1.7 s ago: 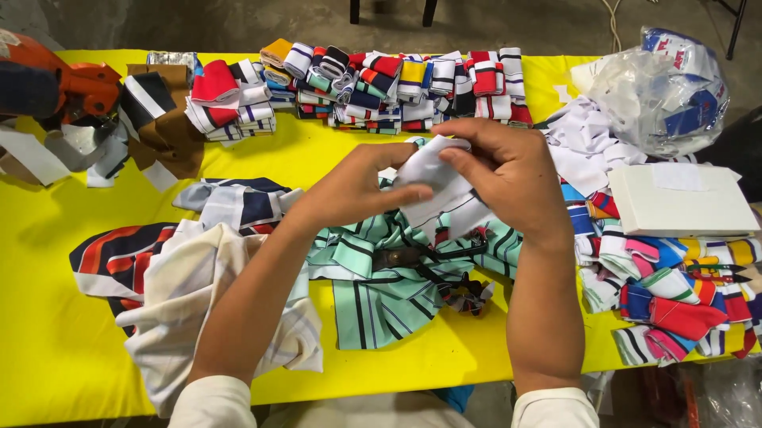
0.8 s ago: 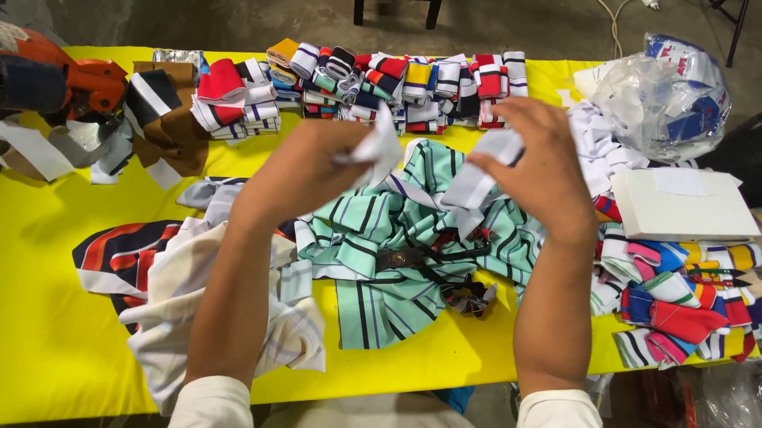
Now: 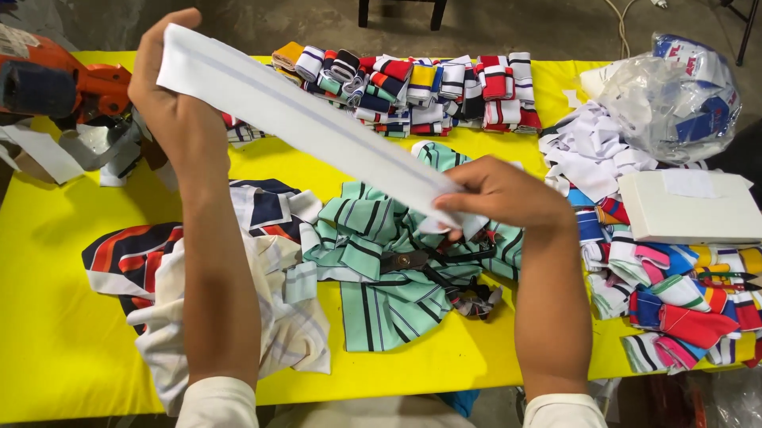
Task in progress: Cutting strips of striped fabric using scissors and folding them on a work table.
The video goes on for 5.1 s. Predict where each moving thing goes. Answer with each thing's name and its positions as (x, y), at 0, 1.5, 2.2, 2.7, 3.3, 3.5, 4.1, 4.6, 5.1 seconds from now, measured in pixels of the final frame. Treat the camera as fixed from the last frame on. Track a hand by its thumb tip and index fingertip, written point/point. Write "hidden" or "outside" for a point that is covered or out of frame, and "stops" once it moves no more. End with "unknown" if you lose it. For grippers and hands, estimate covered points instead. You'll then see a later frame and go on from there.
white fabric strip with purple stripes: (312, 126) (435, 231) (427, 184) (409, 181) (433, 183) (434, 182) (439, 172) (436, 173) (432, 172)
left hand: (197, 43)/(192, 17) (437, 247)/(469, 178) (421, 153)/(437, 144) (417, 138)/(437, 122) (444, 182)/(447, 126) (440, 132)/(434, 135) (442, 134)/(441, 122) (425, 132)/(439, 116) (426, 127)/(448, 108)
right hand: (440, 207)/(430, 215) (449, 223)/(439, 227) (441, 143)/(435, 128) (461, 137)/(460, 102) (456, 129)/(466, 136) (457, 132)/(468, 138) (454, 133)/(453, 131) (452, 138)/(446, 121) (476, 126)/(467, 118)

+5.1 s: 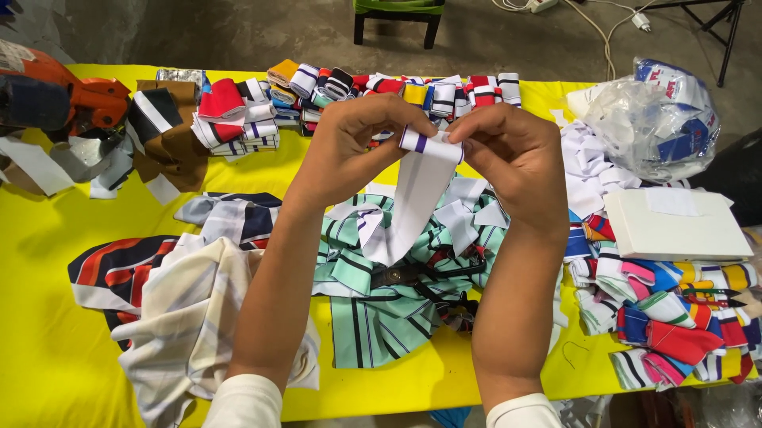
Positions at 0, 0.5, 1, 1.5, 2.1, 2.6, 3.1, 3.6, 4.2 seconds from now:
white fabric strip with purple stripes: (420, 185) (415, 190) (415, 181) (414, 174) (408, 193) (408, 181) (410, 173) (391, 173) (410, 188)
left hand: (414, 142)/(434, 125) (397, 148)/(435, 132) (430, 133)/(420, 136) (426, 136)/(430, 114) (389, 154)/(431, 136) (424, 138)/(413, 140) (402, 154)/(404, 140) (380, 147)/(383, 130) (403, 153)/(410, 143)
right hand: (462, 142)/(453, 134) (447, 147)/(448, 135) (434, 139)/(435, 113) (435, 133)/(431, 119) (436, 148)/(434, 134) (429, 144)/(430, 118) (422, 141)/(422, 131) (400, 145)/(399, 127) (423, 151)/(427, 142)

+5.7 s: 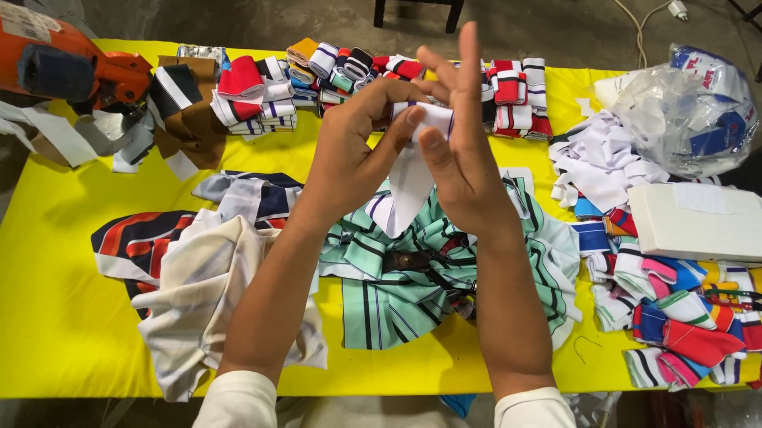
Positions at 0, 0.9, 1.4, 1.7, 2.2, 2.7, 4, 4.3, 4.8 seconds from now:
white fabric strip with purple stripes: (412, 164) (414, 161) (419, 174) (421, 164) (416, 157) (442, 122) (421, 153) (351, 124) (204, 138)
left hand: (420, 110)/(428, 105) (418, 126)/(430, 101) (410, 148)/(426, 140) (403, 110)/(435, 91) (412, 104)/(405, 107) (450, 164)/(442, 102) (412, 108)/(404, 105) (301, 46)/(303, 51) (25, 45)/(31, 36)
right hand: (429, 131)/(471, 35) (428, 134)/(426, 122) (463, 138)/(441, 127) (434, 130)/(446, 114) (426, 112)/(420, 112) (474, 84)/(475, 92) (411, 138)/(411, 112) (371, 173)/(364, 171) (365, 251)/(365, 253)

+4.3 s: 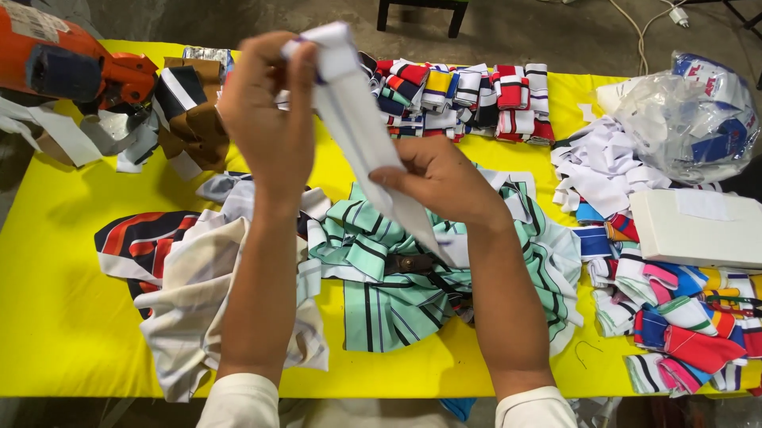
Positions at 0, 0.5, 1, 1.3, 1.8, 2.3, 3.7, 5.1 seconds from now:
white fabric strip with purple stripes: (354, 125) (208, 137) (235, 117) (257, 101) (438, 150) (442, 145) (417, 144) (553, 128)
left hand: (306, 47)/(307, 51) (32, 43)/(38, 34) outside (93, 20)/(106, 27) (441, 128)/(435, 114) (447, 132)/(441, 114) (418, 106)/(415, 94) (391, 191)/(384, 119)
right hand: (373, 173)/(366, 171) (366, 251)/(366, 253) (460, 171)/(453, 169) (489, 156)/(486, 160) (458, 129)/(456, 114) (453, 117)/(457, 116) (431, 117)/(433, 114) (636, 64)/(645, 64)

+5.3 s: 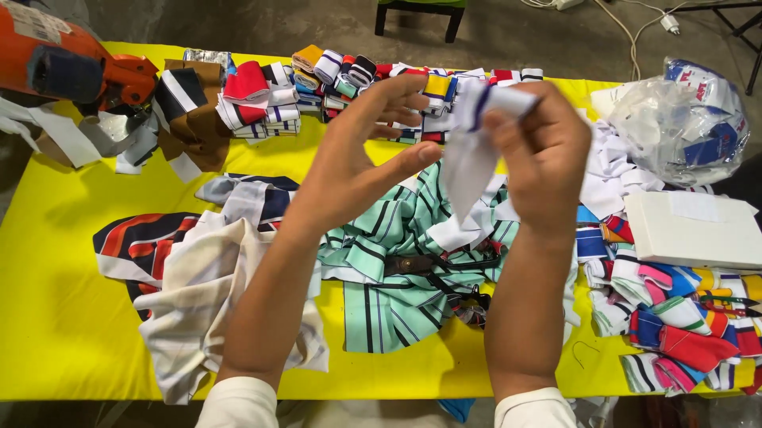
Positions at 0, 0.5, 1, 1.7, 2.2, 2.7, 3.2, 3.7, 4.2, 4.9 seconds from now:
white fabric strip with purple stripes: (473, 149) (424, 145) (309, 104) (428, 146) (421, 135) (432, 151) (426, 152) (396, 131) (355, 132) (422, 139)
left hand: (438, 150)/(427, 82) (426, 114)/(409, 130) (266, 38)/(265, 39) (432, 121)/(420, 126) (423, 113)/(418, 104) (424, 135)/(432, 119) (431, 123)/(434, 118) (380, 87)/(373, 80) (346, 72)/(333, 71) (440, 148)/(428, 117)
right hand: (489, 111)/(502, 106) (456, 103)/(445, 108) (340, 194)/(341, 197) (444, 129)/(444, 108) (443, 127)/(442, 95) (470, 128)/(452, 112) (440, 121)/(455, 105) (377, 180)/(374, 177) (393, 189)/(384, 137) (435, 134)/(433, 117)

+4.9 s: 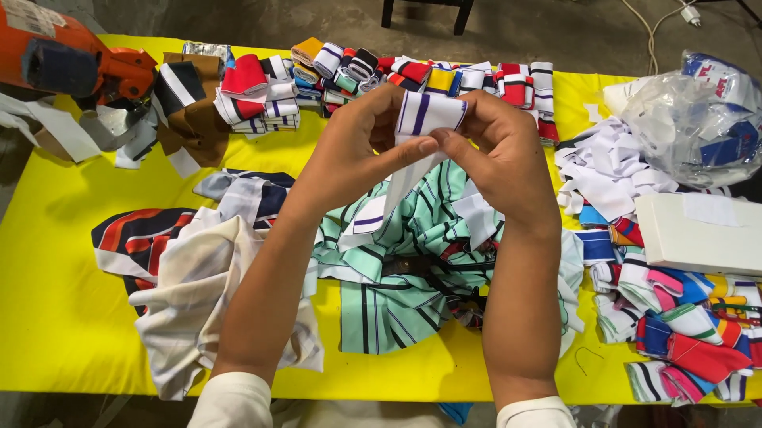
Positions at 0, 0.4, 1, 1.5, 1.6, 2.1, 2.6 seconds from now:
white fabric strip with purple stripes: (419, 137) (417, 154) (405, 156) (455, 116) (481, 106) (504, 113) (425, 151)
left hand: (437, 147)/(425, 114) (409, 129)/(419, 118) (401, 95)/(402, 106) (456, 150)/(443, 141) (459, 154)/(442, 148) (406, 155)/(403, 121) (428, 137)/(429, 122)
right hand: (432, 132)/(431, 113) (446, 133)/(441, 119) (423, 118)/(434, 104) (494, 88)/(507, 87) (536, 73)/(544, 76) (556, 75)/(571, 68) (449, 131)/(460, 112)

